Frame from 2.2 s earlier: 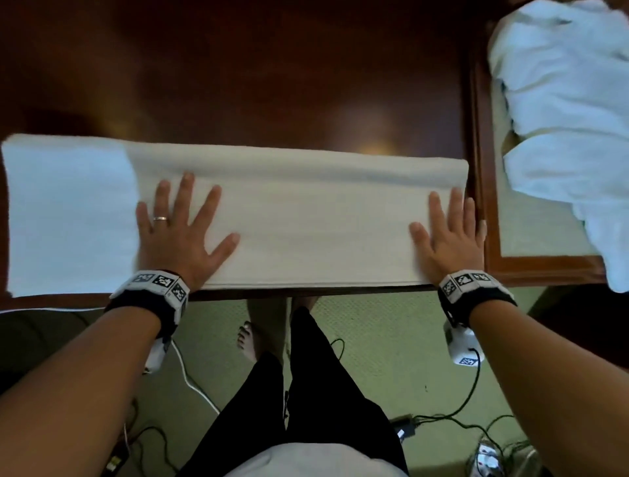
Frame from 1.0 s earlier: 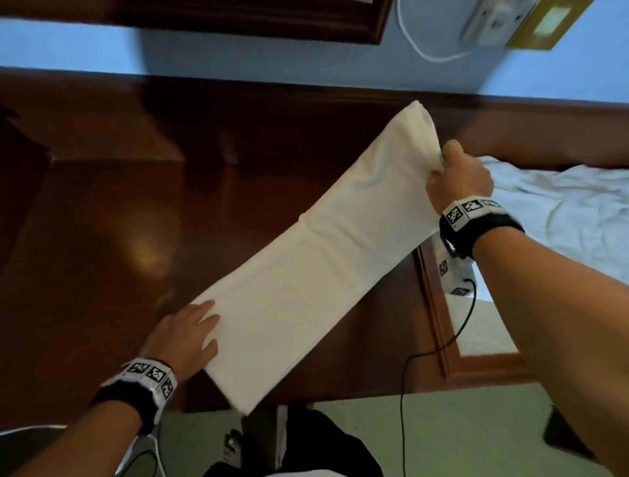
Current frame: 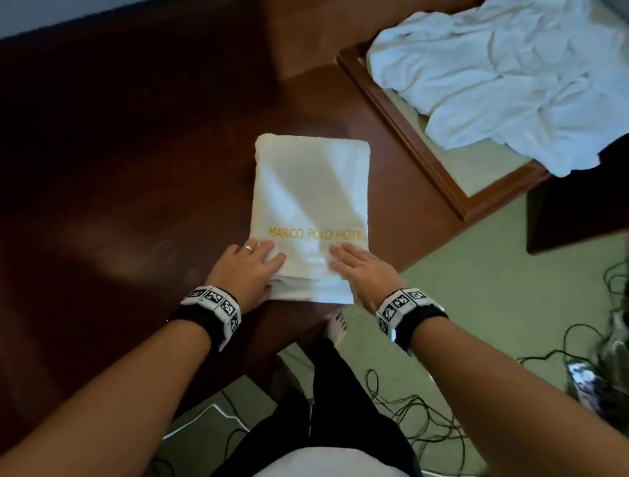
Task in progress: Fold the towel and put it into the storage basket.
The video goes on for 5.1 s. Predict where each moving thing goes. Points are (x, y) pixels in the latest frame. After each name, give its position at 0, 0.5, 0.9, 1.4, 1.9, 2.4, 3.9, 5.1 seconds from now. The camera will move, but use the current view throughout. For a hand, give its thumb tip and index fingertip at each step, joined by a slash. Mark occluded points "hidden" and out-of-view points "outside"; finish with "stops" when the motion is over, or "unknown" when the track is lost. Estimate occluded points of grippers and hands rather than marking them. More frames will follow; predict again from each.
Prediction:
white towel with gold Marco Polo Hotel lettering: (311, 214) (310, 217) (310, 220) (310, 223) (310, 225) (309, 224) outside outside
white towel with small gold embroidery: (486, 79) (486, 79) (486, 79) (486, 79) (486, 79) (486, 79) (486, 79) outside
left hand: (254, 307)/(268, 271) (260, 305)/(269, 283) (287, 280)/(272, 267) (293, 222)/(283, 197) (284, 194)/(268, 158) (282, 247)/(251, 219) outside outside
right hand: (359, 290)/(334, 271) (369, 296)/(358, 279) (349, 277)/(352, 279) (339, 238)/(345, 220) (328, 197)/(334, 170) (350, 244)/(364, 223) outside outside

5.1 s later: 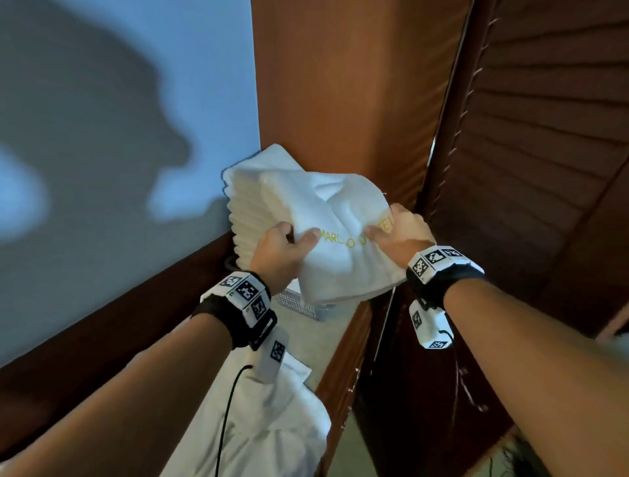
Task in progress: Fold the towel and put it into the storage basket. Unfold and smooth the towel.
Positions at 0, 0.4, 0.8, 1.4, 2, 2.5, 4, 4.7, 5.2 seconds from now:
white towel with gold Marco Polo Hotel lettering: (336, 232) (322, 131) (305, 131) (304, 138) (297, 153) (298, 149) hidden (184, 201) (184, 201)
white towel with small gold embroidery: (270, 285) (241, 304) (212, 322) (212, 322) (212, 322) (212, 322) hidden outside outside
left hand: (320, 227)/(300, 248) (320, 175)/(306, 173) (296, 179)/(284, 187) (278, 150)/(257, 141) (265, 181)/(247, 173) (257, 195)/(244, 187) (95, 467)/(87, 458) outside unknown
right hand: (367, 227)/(387, 224) (337, 159)/(349, 154) (311, 171)/(313, 166) (289, 170)/(289, 161) (285, 192)/(282, 183) (303, 180)/(312, 186) (124, 464)/(131, 440) outside outside

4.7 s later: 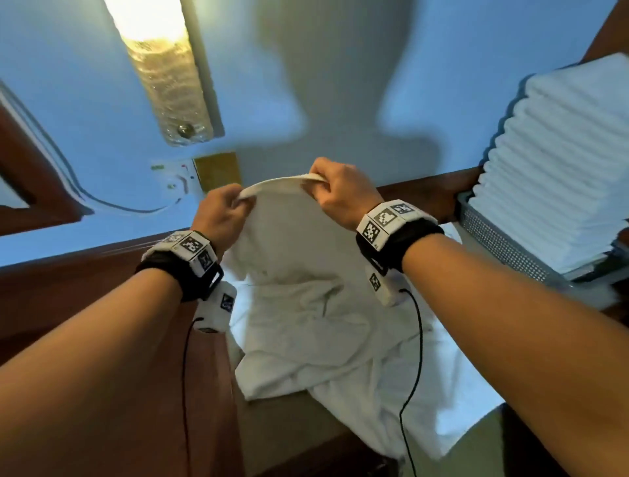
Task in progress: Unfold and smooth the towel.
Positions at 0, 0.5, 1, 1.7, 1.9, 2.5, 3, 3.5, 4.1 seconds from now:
white towel with small gold embroidery: (300, 275) (281, 283) (301, 259) (329, 251) (324, 264) (257, 300) (142, 320) (160, 325) (81, 319)
left hand: (252, 199)/(238, 215) (158, 167)/(163, 162) (158, 160)/(154, 175) (228, 231)/(224, 231) (200, 207)/(202, 208) (30, 188)/(65, 177) outside outside outside
right hand: (308, 184)/(315, 187) (363, 247)/(375, 251) (416, 147)/(425, 149) (384, 88)/(367, 88) (416, 144)/(411, 142) (92, 174)/(112, 151) outside (146, 198)/(176, 193) (9, 196)/(3, 191)

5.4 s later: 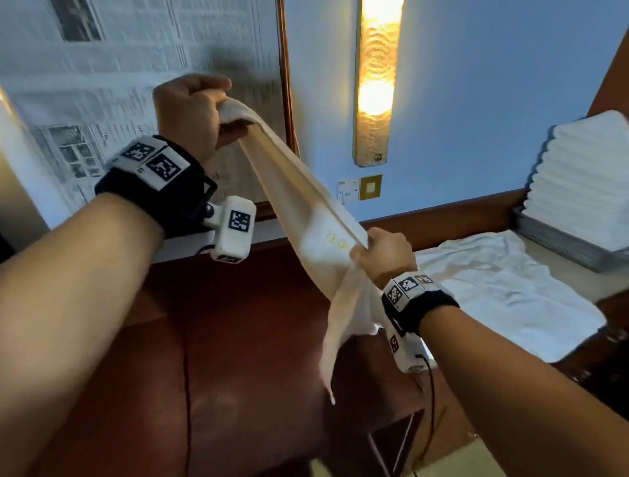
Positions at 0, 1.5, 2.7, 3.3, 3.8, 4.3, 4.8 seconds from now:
white towel with small gold embroidery: (334, 256) (386, 302) (323, 320) (298, 361) (362, 380) (368, 386) (362, 418)
left hand: (221, 95)/(235, 85) (352, 244)/(333, 222) (318, 200)/(331, 209) (267, 234)/(279, 246) (370, 190)/(364, 234) (315, 233)/(335, 245) (304, 191)/(338, 232)
right hand: (358, 246)/(367, 252) (389, 178)/(391, 186) (330, 192)/(342, 202) (379, 265)/(364, 259) (372, 258)/(384, 257) (421, 284)/(401, 279) (352, 291)/(373, 285)

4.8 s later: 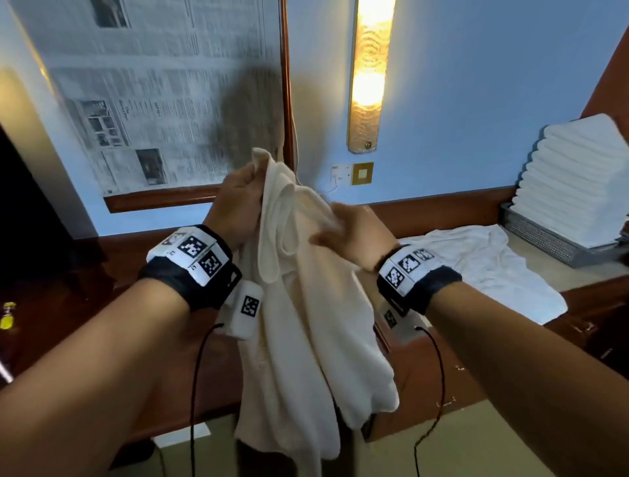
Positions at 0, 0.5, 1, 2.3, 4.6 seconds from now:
white towel with small gold embroidery: (305, 320) (230, 350) (209, 351) (174, 308) (248, 344)
left hand: (271, 152)/(295, 184) (201, 199)/(222, 223) (168, 160)/(190, 204) (94, 22)/(97, 21) (236, 191)/(235, 204)
right hand: (310, 236)/(327, 232) (302, 254)/(297, 255) (253, 281)/(273, 283) outside (390, 315)/(386, 314)

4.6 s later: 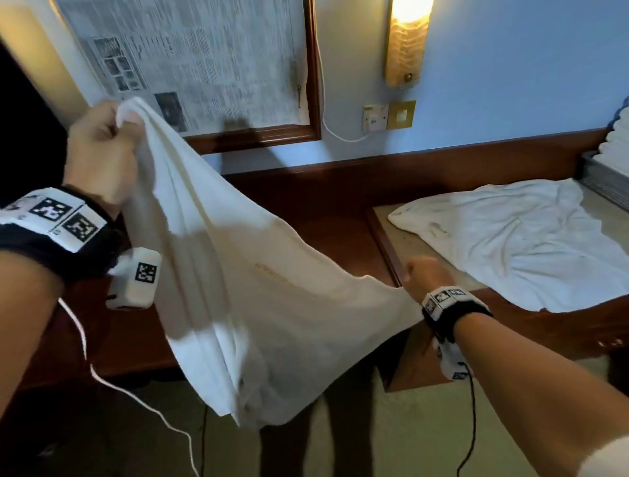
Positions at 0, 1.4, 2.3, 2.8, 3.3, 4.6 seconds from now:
white towel with small gold embroidery: (251, 295) (215, 312) (230, 316) (323, 271) (344, 302) (299, 299)
left hand: (234, 132)/(233, 148) (125, 130)/(119, 162) (224, 171)/(227, 190) (280, 229)/(283, 238) (313, 207)/(313, 219) (182, 273)/(179, 269)
right hand: (408, 276)/(406, 275) (387, 385)/(394, 384) (239, 146)/(230, 145) (356, 37)/(344, 44) (354, 172)/(344, 171) (380, 176)/(374, 177)

